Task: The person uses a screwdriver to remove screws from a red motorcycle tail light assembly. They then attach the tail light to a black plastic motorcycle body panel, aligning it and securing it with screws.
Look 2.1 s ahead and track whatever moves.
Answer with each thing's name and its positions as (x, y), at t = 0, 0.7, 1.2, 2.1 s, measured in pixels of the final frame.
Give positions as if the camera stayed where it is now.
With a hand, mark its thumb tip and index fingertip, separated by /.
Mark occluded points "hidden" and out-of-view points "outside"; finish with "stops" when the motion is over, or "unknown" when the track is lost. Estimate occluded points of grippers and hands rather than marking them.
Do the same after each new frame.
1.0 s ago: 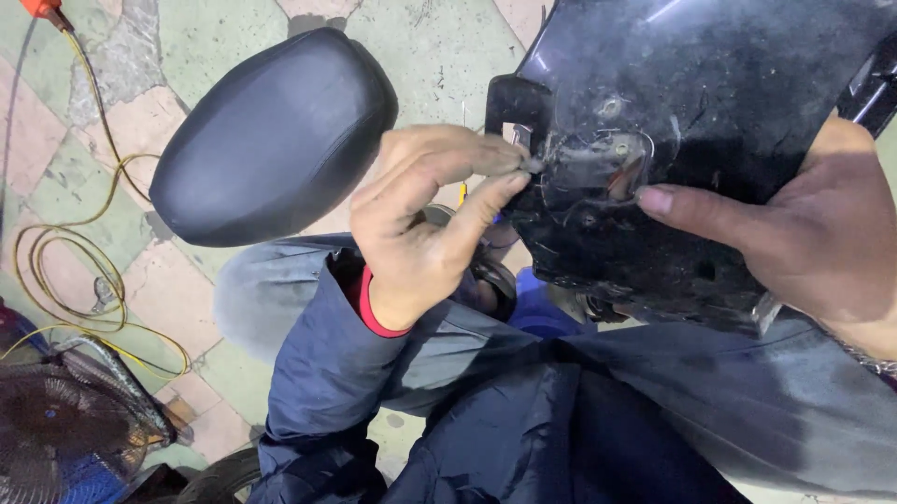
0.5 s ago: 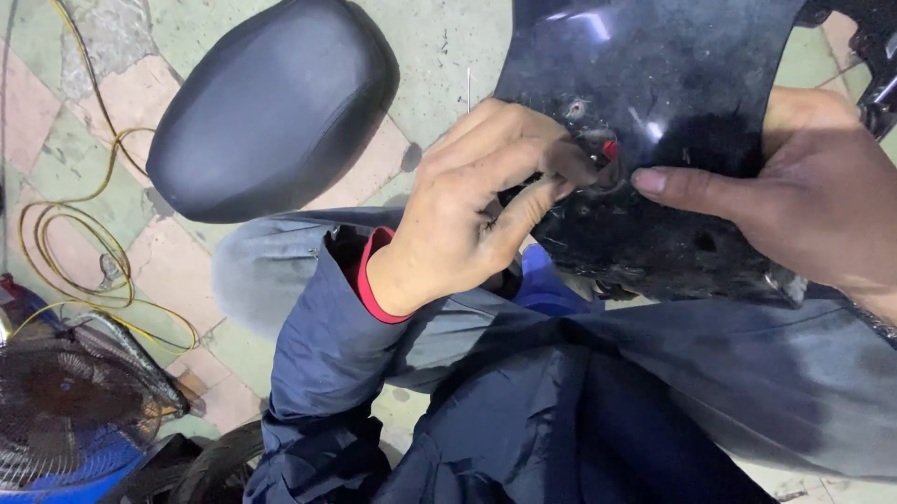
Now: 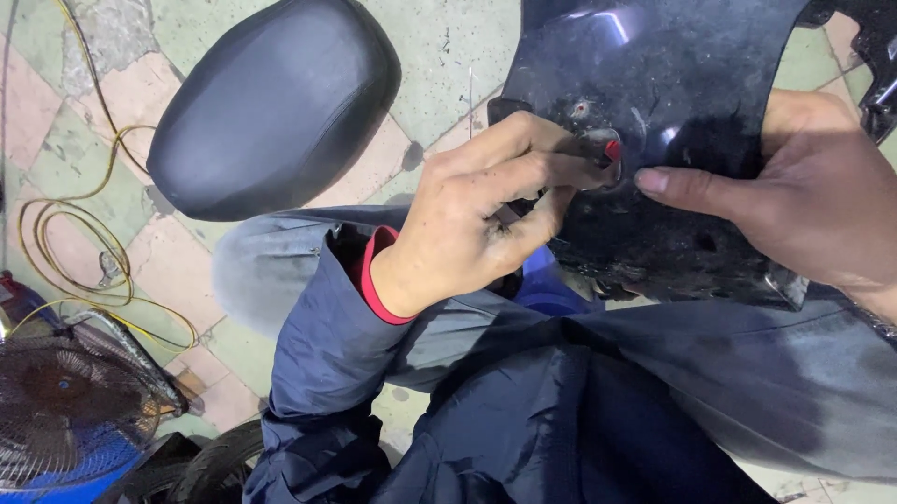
black plastic motorcycle body panel: (645, 140) (639, 136) (653, 136) (677, 135)
left hand: (554, 194)/(599, 182) (583, 177)/(596, 148) (602, 182)/(615, 154) (552, 188)/(540, 129)
right hand: (657, 190)/(653, 149) (647, 187)/(655, 158) (634, 194)/(641, 138) (654, 209)/(660, 117)

